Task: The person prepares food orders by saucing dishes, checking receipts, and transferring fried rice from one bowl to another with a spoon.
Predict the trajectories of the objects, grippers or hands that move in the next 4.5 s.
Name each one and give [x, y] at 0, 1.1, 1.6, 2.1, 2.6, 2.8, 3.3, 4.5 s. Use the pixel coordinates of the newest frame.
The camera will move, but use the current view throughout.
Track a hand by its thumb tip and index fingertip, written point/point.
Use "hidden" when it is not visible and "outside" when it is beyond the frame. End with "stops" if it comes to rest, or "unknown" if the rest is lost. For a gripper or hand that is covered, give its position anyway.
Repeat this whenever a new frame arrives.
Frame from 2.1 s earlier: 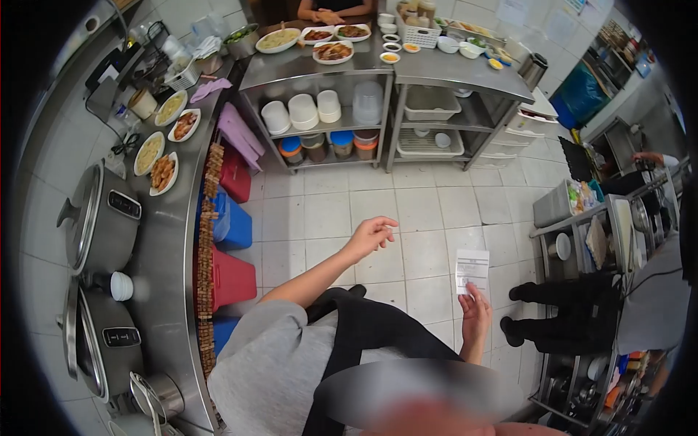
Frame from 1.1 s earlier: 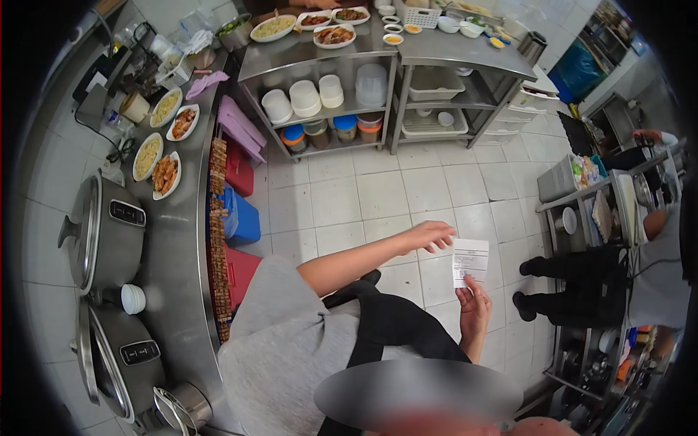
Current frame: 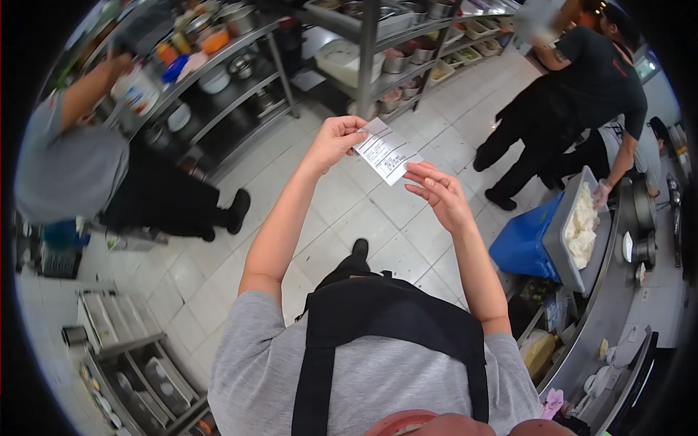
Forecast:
white paper receipt: [385, 150] outside hidden hidden hidden hidden hidden hidden
left hand: [375, 128]/[379, 126] [370, 169]/[366, 176] [435, 145]/[430, 150] [498, 223]/[501, 225] [452, 279]/[446, 281] [450, 318]/[453, 320] [422, 378]/[422, 377] outside
right hand: [434, 171]/[417, 159] outside outside outside [391, 124]/[391, 121] [328, 156]/[327, 154] [305, 423]/[301, 414] outside

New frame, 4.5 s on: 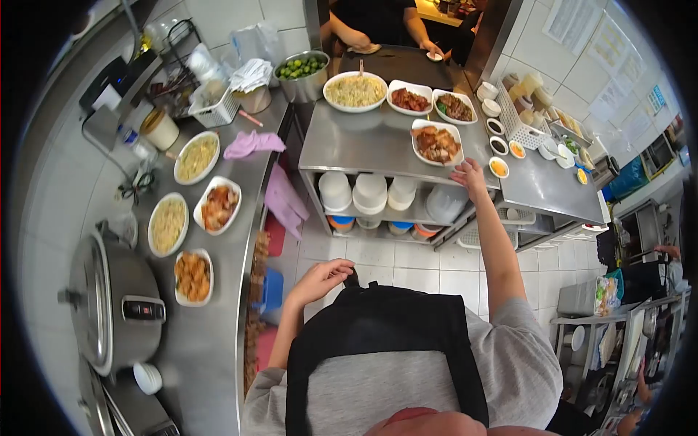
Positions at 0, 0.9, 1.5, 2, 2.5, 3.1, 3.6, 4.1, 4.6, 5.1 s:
square white dish of roast chicken: [436, 143] [392, 143] [410, 145] [409, 143] [407, 130] [407, 145] stops
left hand: [345, 274]/[352, 263] [367, 154]/[360, 141] [335, 178]/[334, 176] [285, 126]/[300, 124] [331, 88]/[328, 85] [231, 216]/[238, 207] [280, 180]/[286, 175] [341, 142]/[336, 137] [346, 145]/[338, 139] [338, 146]/[331, 139]
right hand: [463, 164]/[465, 159] [417, 156]/[418, 146] [430, 151]/[431, 148] [432, 143]/[423, 144] [430, 143]/[424, 140] [434, 151]/[429, 142] [433, 151]/[428, 142] [434, 152]/[429, 141] [434, 152]/[427, 142] [430, 153]/[423, 144]

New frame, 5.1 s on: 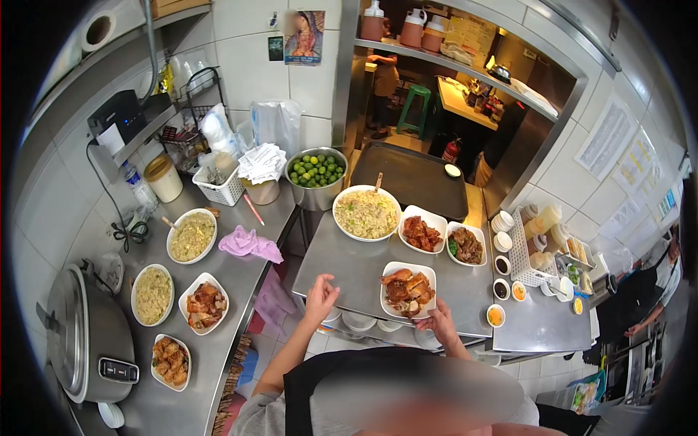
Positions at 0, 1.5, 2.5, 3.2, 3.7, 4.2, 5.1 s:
square white dish of roast chicken: [408, 291] [422, 291] [422, 290] [226, 372] [173, 421] [160, 405] [160, 405]
round white bowl of fried rice: [152, 294] [152, 294] [152, 294] [152, 294] [152, 294] [156, 287] outside
left hand: [338, 291]/[332, 281] [254, 282]/[247, 277] [257, 290]/[252, 288] [224, 426]/[219, 418] outside/[182, 435] outside outside
right hand: [429, 311]/[425, 297] [440, 311]/[436, 303] [436, 310]/[437, 297] [252, 369]/[233, 359] [166, 382]/[167, 384] [172, 287]/[171, 284] outside

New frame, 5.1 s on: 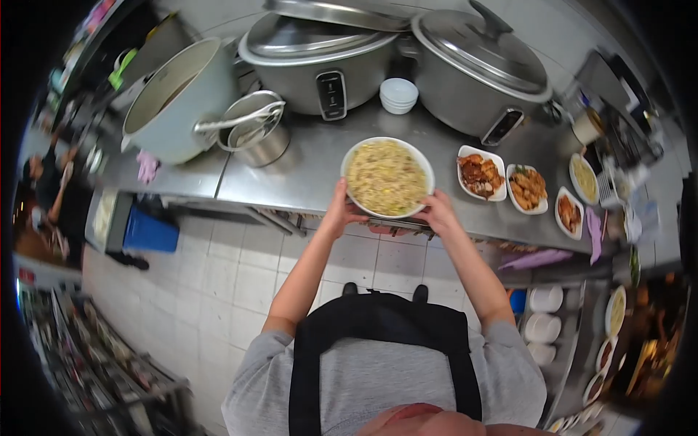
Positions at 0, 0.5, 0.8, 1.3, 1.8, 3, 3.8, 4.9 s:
round white bowl of fried rice: [387, 178] [367, 161] stops
left hand: [348, 177]/[359, 179] [319, 171]/[328, 173] [356, 217]/[356, 209] outside outside outside [181, 422]/[184, 419] [194, 408]/[207, 395]
right hand: [423, 198]/[419, 188] [415, 222]/[420, 214] [412, 418]/[415, 415] outside [181, 435]/[177, 434] [179, 426]/[180, 425] outside [205, 426]/[205, 426]

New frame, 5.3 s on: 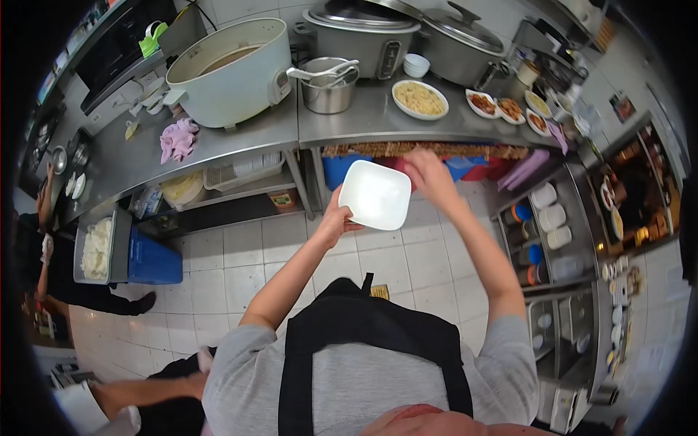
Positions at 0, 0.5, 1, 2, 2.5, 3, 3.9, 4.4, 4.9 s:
round white bowl of fried rice: [420, 99] [420, 99] [420, 99] [451, 107] [479, 116] [457, 108] [442, 104] [436, 107] [447, 106]
square white serving bowl: [375, 195] [382, 63] [405, 37] [450, 66] [507, 66] stops
white plastic rice spoon: hidden [332, 73] [333, 55] [469, 110] [504, 121] [492, 104] [468, 98] [475, 105] [471, 102]
left hand: [352, 214]/[346, 185] [362, 122]/[356, 112] [363, 114]/[354, 109] [391, 111]/[383, 109] [442, 99]/[445, 112] [440, 100]/[437, 108] [427, 101]/[422, 105] [424, 102]/[419, 107] [432, 103]/[427, 109]
right hand: [407, 171]/[407, 158] [341, 69]/[341, 69] [349, 56]/[346, 54] [471, 123]/[468, 119] [501, 134]/[499, 130] [506, 114]/[502, 111] [480, 106]/[475, 100] [491, 114]/[484, 106] [481, 108]/[474, 102]

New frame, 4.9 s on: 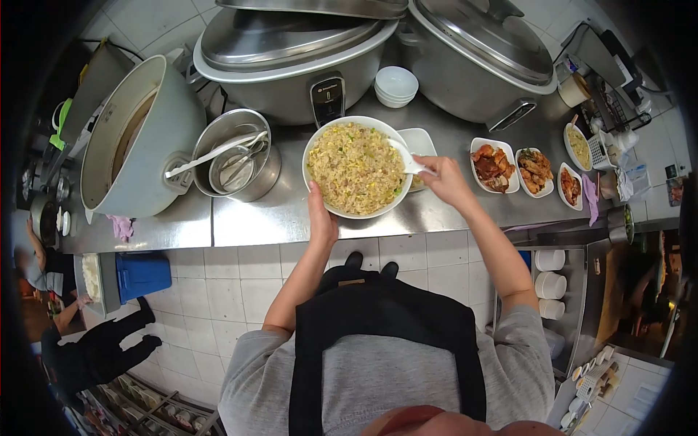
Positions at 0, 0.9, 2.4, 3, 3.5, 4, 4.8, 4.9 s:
white plastic rice spoon: [405, 159] [423, 150] [402, 148] [428, 140] [399, 154] [396, 157] [410, 129] [381, 129]
right hand: [422, 173]/[414, 157] [445, 170]/[439, 154] [427, 162]/[418, 146] [454, 165]/[447, 148] [419, 176]/[415, 157] [420, 172]/[417, 155] [440, 157]/[433, 136] [422, 148]/[410, 128]

